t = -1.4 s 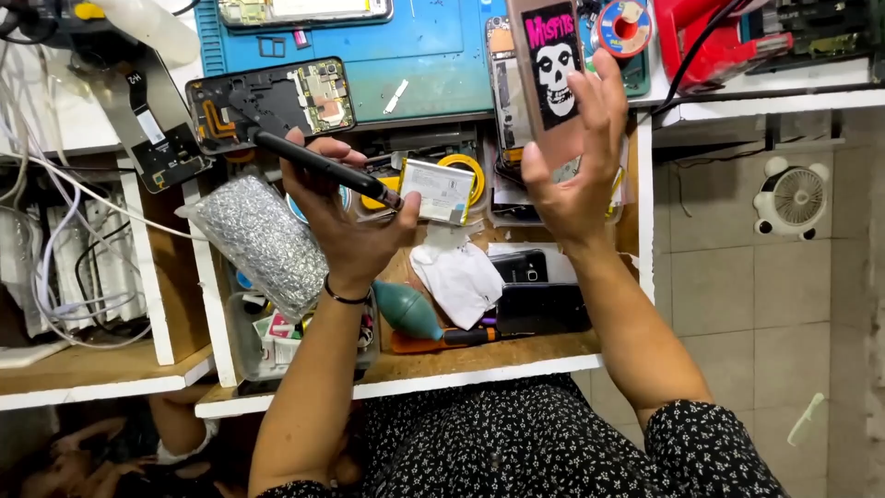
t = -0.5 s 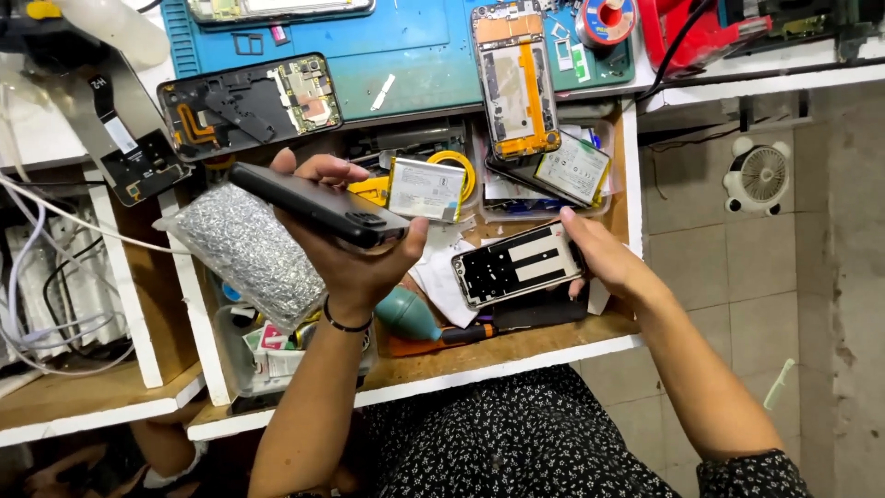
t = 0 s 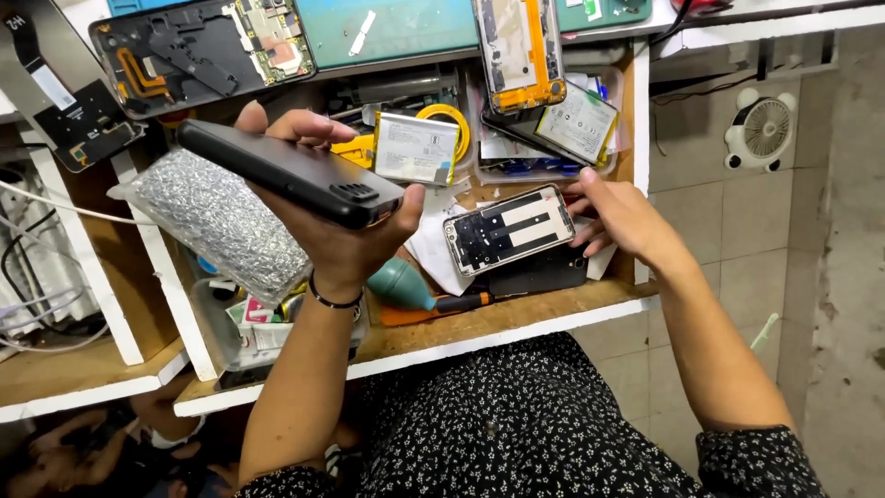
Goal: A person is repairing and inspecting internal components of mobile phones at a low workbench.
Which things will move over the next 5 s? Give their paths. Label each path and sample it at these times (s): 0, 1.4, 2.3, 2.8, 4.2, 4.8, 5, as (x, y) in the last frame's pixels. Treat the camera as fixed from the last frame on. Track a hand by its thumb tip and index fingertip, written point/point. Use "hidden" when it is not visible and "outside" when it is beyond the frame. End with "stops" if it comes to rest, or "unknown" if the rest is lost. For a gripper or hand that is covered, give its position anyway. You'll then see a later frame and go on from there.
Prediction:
smartphone in black case: (293, 173) (280, 162) (216, 185) (214, 182) (246, 155) (248, 155) (289, 158)
opened phone with orange flex cable: (519, 39) (519, 39) (519, 39) (519, 39) (528, 19) outside outside
left hand: (410, 178)/(262, 112) (402, 175)/(245, 106) (364, 176)/(183, 107) (363, 177)/(177, 111) (381, 171)/(209, 111) (386, 176)/(218, 113) (404, 193)/(261, 104)
right hand: (589, 173)/(570, 194) (527, 202)/(531, 197) (481, 30)/(510, 40) outside (579, 48)/(506, 35) (622, 50)/outside (600, 78)/outside

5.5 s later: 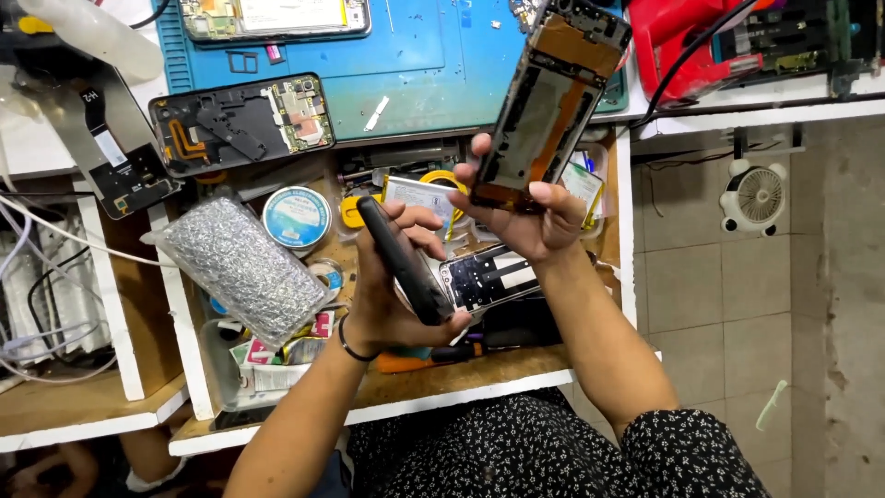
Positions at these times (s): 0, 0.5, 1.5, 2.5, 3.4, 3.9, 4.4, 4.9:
smartphone in black case: (404, 260) (416, 267) (433, 251) (313, 207) (316, 205) (333, 202) (325, 218) (402, 246)
opened phone with orange flex cable: (550, 105) (537, 93) (526, 135) (437, 253) (441, 215) (475, 175) (491, 149) (491, 149)
left hand: (474, 313)/(400, 201) (481, 324)/(417, 207) (480, 319)/(422, 195) (365, 250)/(313, 158) (368, 252)/(318, 159) (355, 256)/(350, 162) (357, 273)/(342, 168) (444, 323)/(410, 192)
right hand: (531, 187)/(507, 123) (592, 134)/(488, 115) (585, 163)/(483, 124) (544, 262)/(502, 150) (578, 201)/(476, 145) (575, 164)/(482, 132) (573, 156)/(504, 106) (563, 167)/(515, 102)

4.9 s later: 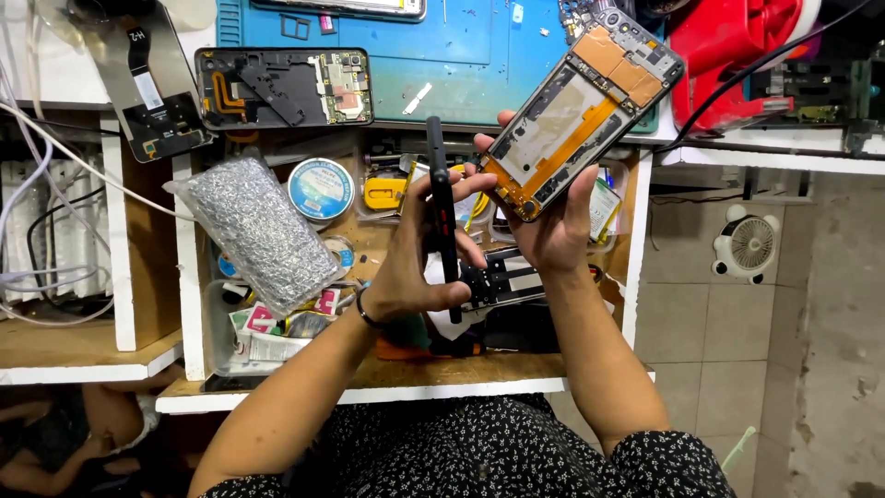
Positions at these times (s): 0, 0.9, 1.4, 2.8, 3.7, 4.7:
smartphone in black case: (442, 219) (342, 166) (365, 187) (483, 303) (491, 294) (487, 290)
opened phone with orange flex cable: (581, 118) (587, 153) (550, 140) (582, 141) (594, 136) (594, 139)
left hand: (474, 297)/(456, 170) (372, 225)/(368, 132) (411, 267)/(381, 143) (482, 309)/(456, 209) (491, 309)/(467, 208) (490, 311)/(466, 211)
right hand: (602, 168)/(563, 103) (558, 244)/(564, 134) (606, 164)/(534, 122) (621, 203)/(544, 119) (634, 195)/(545, 122) (621, 207)/(550, 123)

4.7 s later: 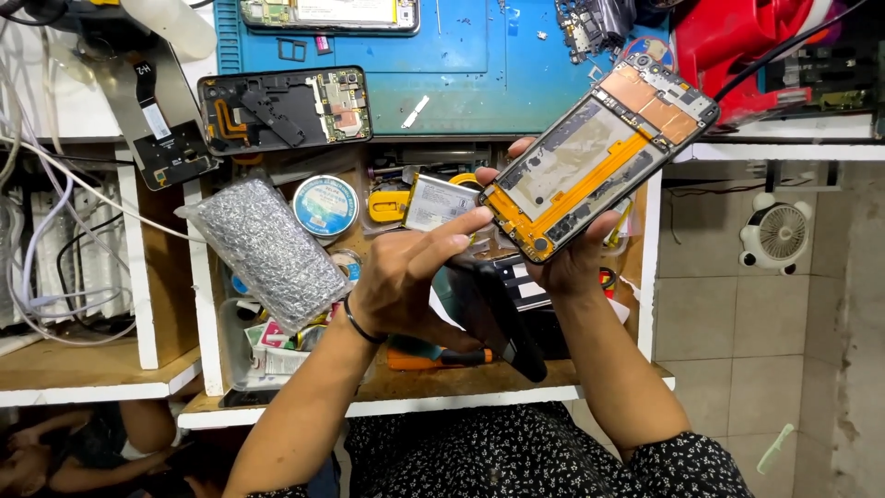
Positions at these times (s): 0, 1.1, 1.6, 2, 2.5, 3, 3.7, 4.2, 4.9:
smartphone in black case: (491, 315) (471, 272) (362, 208) (342, 192) (321, 195) (331, 199) stops
opened phone with orange flex cable: (597, 155) (602, 143) (621, 197) outside outside hidden hidden hidden hidden
left hand: (496, 334)/(465, 239) (503, 327)/(467, 212) (398, 264)/(378, 159) (366, 236)/(358, 144) (340, 246)/(353, 147) (339, 250)/(366, 151) (331, 248)/(362, 152) stops
right hand: (627, 226)/(552, 138) (613, 216)/(561, 128) (554, 291)/(588, 156) (197, 423)/(214, 418) outside outside outside stops

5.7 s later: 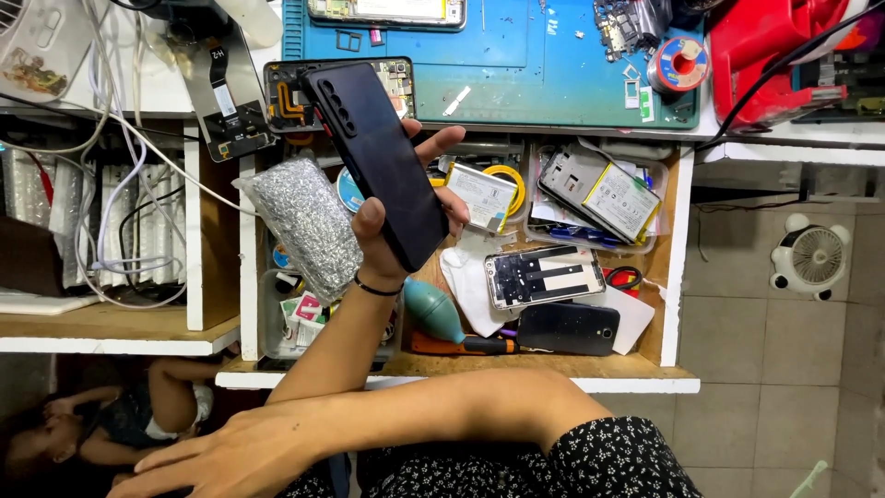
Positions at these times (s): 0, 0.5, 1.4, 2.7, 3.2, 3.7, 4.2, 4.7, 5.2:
smartphone in black case: (382, 166) (381, 164) (438, 160) (464, 141) (452, 147) (519, 121) (513, 132) (511, 132) (525, 124)
opened phone with orange flex cable: hidden (142, 495) (586, 104) (519, 161) (505, 163) (481, 156) (458, 143) (463, 144) (466, 140)
left hand: (378, 208)/(414, 125) (381, 207)/(415, 125) (446, 220)/(441, 130) (489, 210)/(484, 161) (474, 195)/(477, 190) (445, 180)/(458, 182) (411, 168)/(428, 170) (419, 167)/(438, 169) (430, 170)/(441, 183)
right hand: outside outside (633, 132)/(555, 111) (584, 155)/(502, 172) (585, 161)/(495, 165) (611, 169)/(505, 164) (639, 159)/(540, 111) (636, 165)/(542, 110) (662, 161)/(560, 94)

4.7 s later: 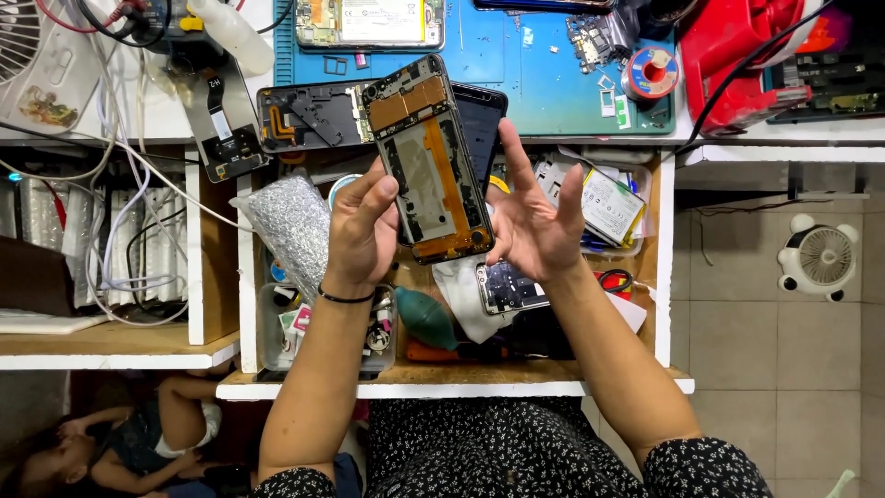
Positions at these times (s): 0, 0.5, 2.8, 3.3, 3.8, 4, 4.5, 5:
smartphone in black case: (474, 145) (483, 137) (502, 137) (505, 135) (509, 139) (512, 139) (520, 150) (479, 142)
right hand: (592, 169)/(504, 123) (611, 164)/(516, 107) (637, 160)/(565, 100) (639, 161)/(567, 101) (639, 161)/(568, 102) (645, 162)/(571, 103) (666, 165)/(575, 105) (593, 138)/(568, 105)

